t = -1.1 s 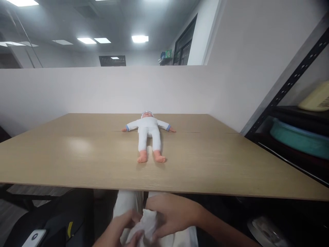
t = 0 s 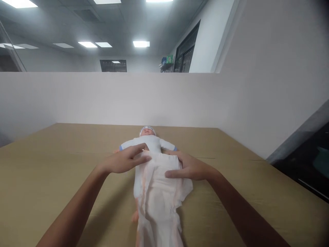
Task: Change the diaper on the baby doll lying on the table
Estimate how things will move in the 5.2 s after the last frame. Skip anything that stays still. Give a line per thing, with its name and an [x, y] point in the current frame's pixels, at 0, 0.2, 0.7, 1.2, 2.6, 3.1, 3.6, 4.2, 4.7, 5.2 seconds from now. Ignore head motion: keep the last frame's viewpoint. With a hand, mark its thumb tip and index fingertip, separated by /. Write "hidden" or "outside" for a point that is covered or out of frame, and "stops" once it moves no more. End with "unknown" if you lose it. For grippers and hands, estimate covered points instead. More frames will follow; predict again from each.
white diaper with orange print: [160, 199] [161, 190] [157, 179] [157, 178] [194, 202] [198, 206] [196, 207] [197, 207] [202, 209] [182, 211]
left hand: [151, 157]/[145, 161] [151, 153]/[145, 158] [150, 150]/[143, 156] [146, 153]/[143, 155] [146, 168]/[141, 161] [146, 169]/[141, 162] [138, 188]/[145, 178] [145, 210]/[155, 218] [152, 210]/[153, 217] [147, 183]/[149, 189]
right hand: [164, 176]/[161, 167] [167, 168]/[162, 160] [167, 156]/[170, 164] [166, 153]/[166, 160] [191, 171]/[187, 172] [193, 174]/[191, 177] [192, 173]/[188, 179] [194, 172]/[192, 178] [199, 171]/[196, 175] unknown

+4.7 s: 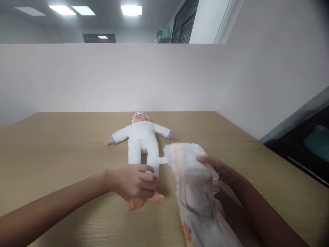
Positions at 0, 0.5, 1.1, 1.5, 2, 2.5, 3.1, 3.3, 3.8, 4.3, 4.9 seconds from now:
baby doll in white outfit: [142, 137] [140, 137] [141, 134] [137, 133] [140, 131] stops
white diaper with orange print: [197, 193] [177, 198] [151, 203] [147, 201] [143, 186] [141, 192] [147, 191] [148, 188] [143, 172] [143, 176] [142, 178]
left hand: [146, 199]/[147, 206] [139, 175]/[142, 182] [141, 162]/[135, 159] [142, 161]/[134, 155] [143, 141]/[135, 135] [144, 138]/[133, 134] [145, 138]/[135, 133] [146, 137]/[133, 133] [144, 140]/[135, 134] [143, 138]/[133, 131] [142, 140]/[135, 134]

